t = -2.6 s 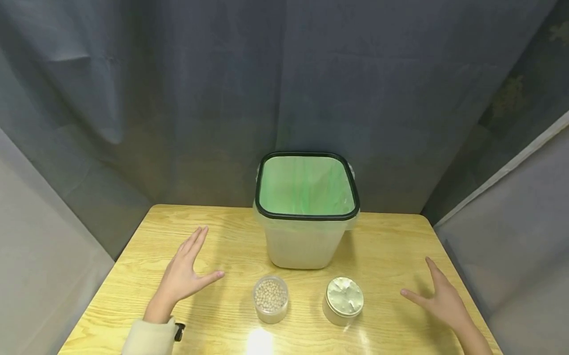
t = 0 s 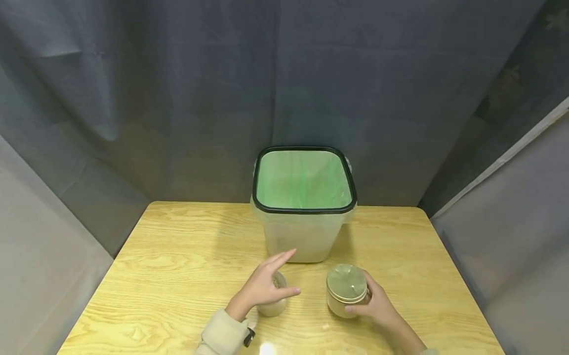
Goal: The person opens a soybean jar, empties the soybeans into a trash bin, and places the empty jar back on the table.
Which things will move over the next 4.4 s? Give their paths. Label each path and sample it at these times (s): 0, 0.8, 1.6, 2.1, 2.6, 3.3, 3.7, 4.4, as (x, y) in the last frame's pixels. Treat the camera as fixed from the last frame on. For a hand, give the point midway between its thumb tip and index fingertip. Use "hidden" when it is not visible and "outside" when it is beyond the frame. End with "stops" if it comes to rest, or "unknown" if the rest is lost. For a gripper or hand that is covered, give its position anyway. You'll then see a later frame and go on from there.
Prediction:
clear plastic jar of soybeans: (347, 298) (360, 282) (358, 278) (360, 277) (359, 276) (358, 275) (355, 267) (359, 270)
round gold metal lid: (347, 281) (353, 266) (346, 266) (343, 264) (343, 262) (344, 263) (340, 257) (347, 259)
left hand: (306, 266) (336, 258) (351, 264) (352, 263) (351, 263) (352, 264) (350, 259) (349, 254)
right hand: (354, 285) (364, 269) (359, 269) (360, 272) (360, 269) (357, 269) (357, 264) (361, 266)

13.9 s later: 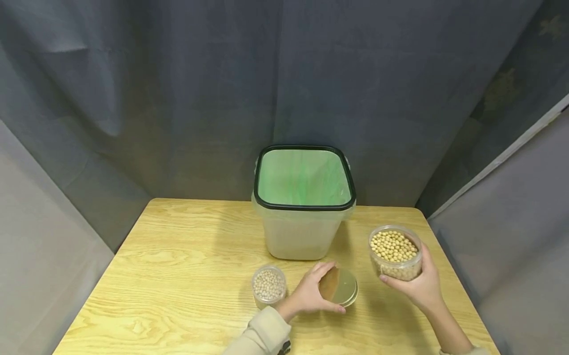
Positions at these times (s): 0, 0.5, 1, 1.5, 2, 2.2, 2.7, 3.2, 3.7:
round gold metal lid: (338, 287) (336, 303) (332, 307) stops
left hand: (347, 282) (345, 298) (344, 303) (345, 300) (340, 273) (335, 264) (319, 245) (297, 219) (277, 194)

